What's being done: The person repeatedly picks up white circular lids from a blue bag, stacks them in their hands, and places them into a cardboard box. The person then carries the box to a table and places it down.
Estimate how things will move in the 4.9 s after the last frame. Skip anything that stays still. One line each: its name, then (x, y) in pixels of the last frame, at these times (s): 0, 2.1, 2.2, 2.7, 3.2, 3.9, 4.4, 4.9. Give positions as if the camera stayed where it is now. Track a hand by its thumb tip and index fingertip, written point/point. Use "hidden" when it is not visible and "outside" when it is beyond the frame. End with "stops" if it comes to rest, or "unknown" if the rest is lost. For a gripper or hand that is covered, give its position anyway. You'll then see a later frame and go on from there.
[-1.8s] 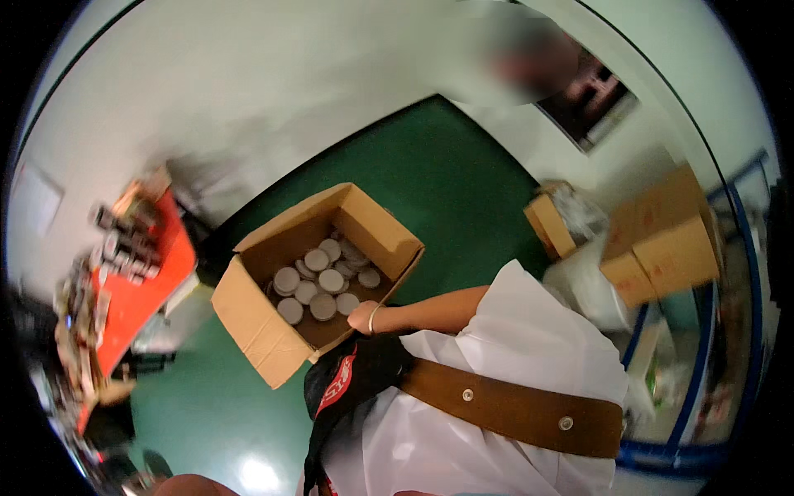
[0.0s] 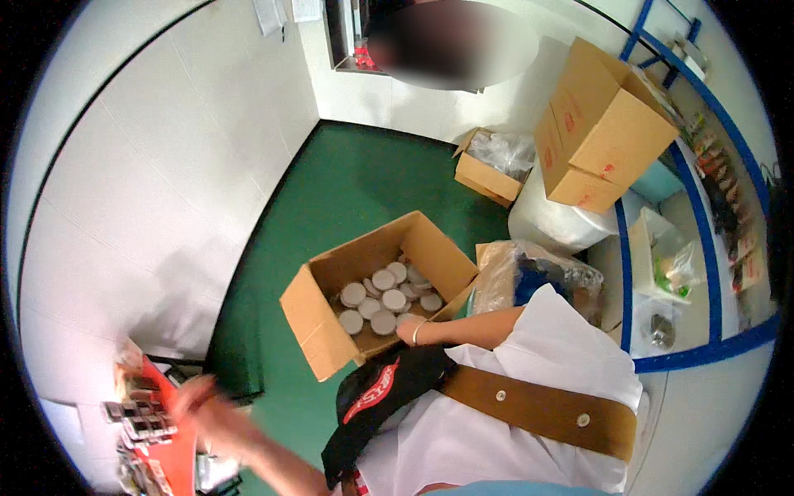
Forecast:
open cardboard box of white lids: (378, 293) outside outside outside outside outside stops
left hand: (201, 384)/(198, 364) outside outside outside outside outside outside outside
right hand: (407, 339)/(408, 336) (387, 492)/(384, 485) outside outside outside outside outside outside

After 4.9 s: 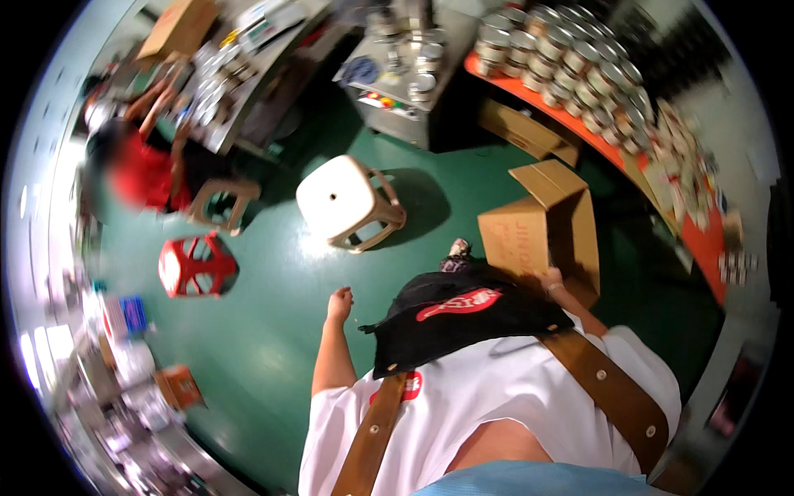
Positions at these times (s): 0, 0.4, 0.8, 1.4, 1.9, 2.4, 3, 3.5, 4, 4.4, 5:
open cardboard box of white lids: (541, 233) (541, 254) (537, 261) (518, 249) (512, 239) (506, 232) (409, 183) (343, 204) (340, 202) (320, 197) (314, 182)
white round lid with red logo: hidden hidden hidden hidden hidden hidden hidden hidden hidden (301, 178) (516, 272)
left hand: (348, 291)/(350, 288) (345, 286)/(346, 285) (368, 238)/(369, 238) (378, 195)/(379, 195) (455, 180)/(454, 172) (467, 181)/(463, 178) (333, 216)/(334, 213) (275, 251)/(278, 246) (266, 238)/(268, 238) (250, 219)/(243, 216) (368, 196)/(359, 197)
right hand: (533, 271)/(537, 270) (526, 266)/(529, 268) (526, 280)/(529, 284) (501, 256)/(503, 266) (485, 252)/(487, 261) (469, 255)/(470, 259) (436, 225)/(442, 229) (360, 199)/(353, 182) (351, 190)/(351, 190) (311, 190)/(309, 186) (512, 291)/(518, 290)

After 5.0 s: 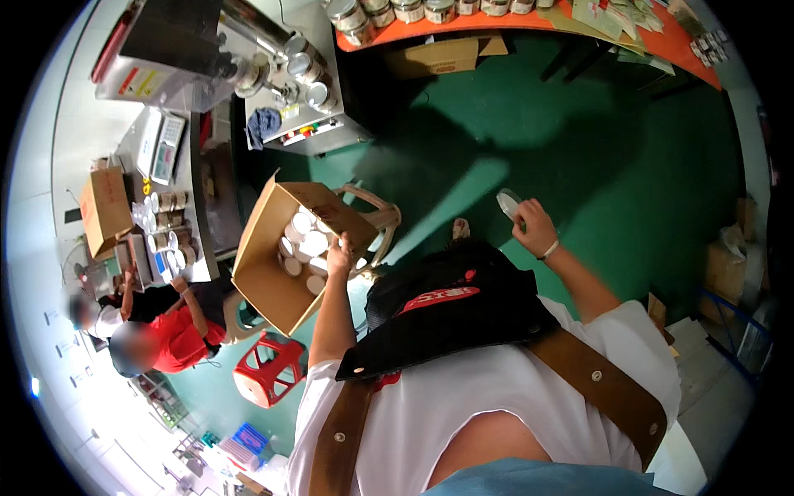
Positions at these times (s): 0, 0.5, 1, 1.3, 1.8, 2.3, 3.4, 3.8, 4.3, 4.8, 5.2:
white round lid with red logo: (510, 205) (496, 192) (428, 127) (406, 107) (385, 83) (382, 86) (370, 90) (361, 121) (394, 108) (481, 93) (519, 127)
labeled jar with silver top: (321, 97) (321, 97) (319, 99) (318, 106) (340, 96) (388, 96) (358, 99) (351, 136) (387, 124) (470, 101) (506, 137)
left hand: (347, 233)/(343, 236) (353, 180)/(320, 172) (336, 104)/(299, 104) (335, 108)/(307, 105) (357, 109)/(322, 73) (404, 92)/(350, 71) (360, 102)/(339, 106) (335, 154)/(320, 154) (358, 230)/(352, 239) (320, 280)/(334, 285) (336, 279)/(342, 279)
right hand: (519, 223)/(522, 220) (507, 200)/(508, 187) (441, 126)/(437, 108) (418, 102)/(411, 89) (379, 72)/(362, 80) (390, 87)/(369, 78) (352, 76)/(354, 88) (341, 113)/(345, 123) (376, 100)/(377, 105) (471, 84)/(467, 75) (508, 126)/(511, 112)

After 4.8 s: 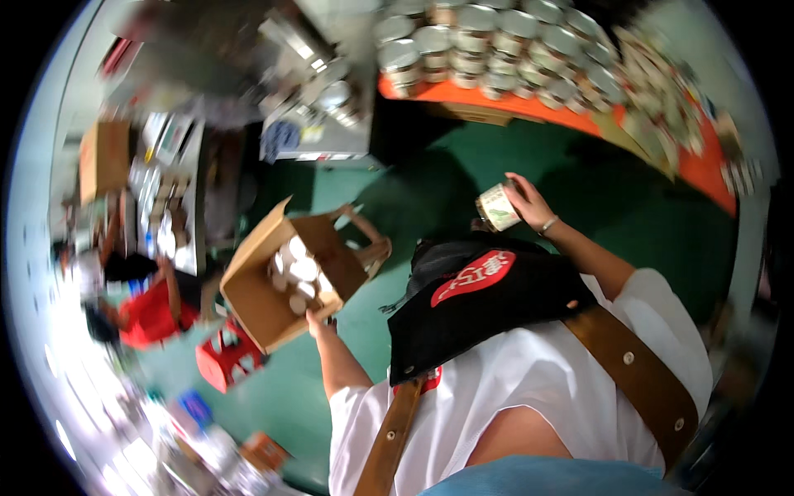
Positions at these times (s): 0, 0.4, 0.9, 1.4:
open cardboard box of white lids: (292, 273) (296, 275) (335, 242) (439, 233)
white round lid with red logo: (512, 201) (532, 249) (594, 223) (633, 132)
labeled jar with silver top: (499, 207) (516, 256) (581, 228) (629, 136)
left hand: (307, 304)/(317, 309) (322, 309)/(326, 309) (351, 329)/(352, 330) (437, 299)/(434, 299)
right hand: (507, 190)/(507, 176) (522, 248)/(531, 229) (585, 223)/(598, 205) (624, 135)/(638, 119)

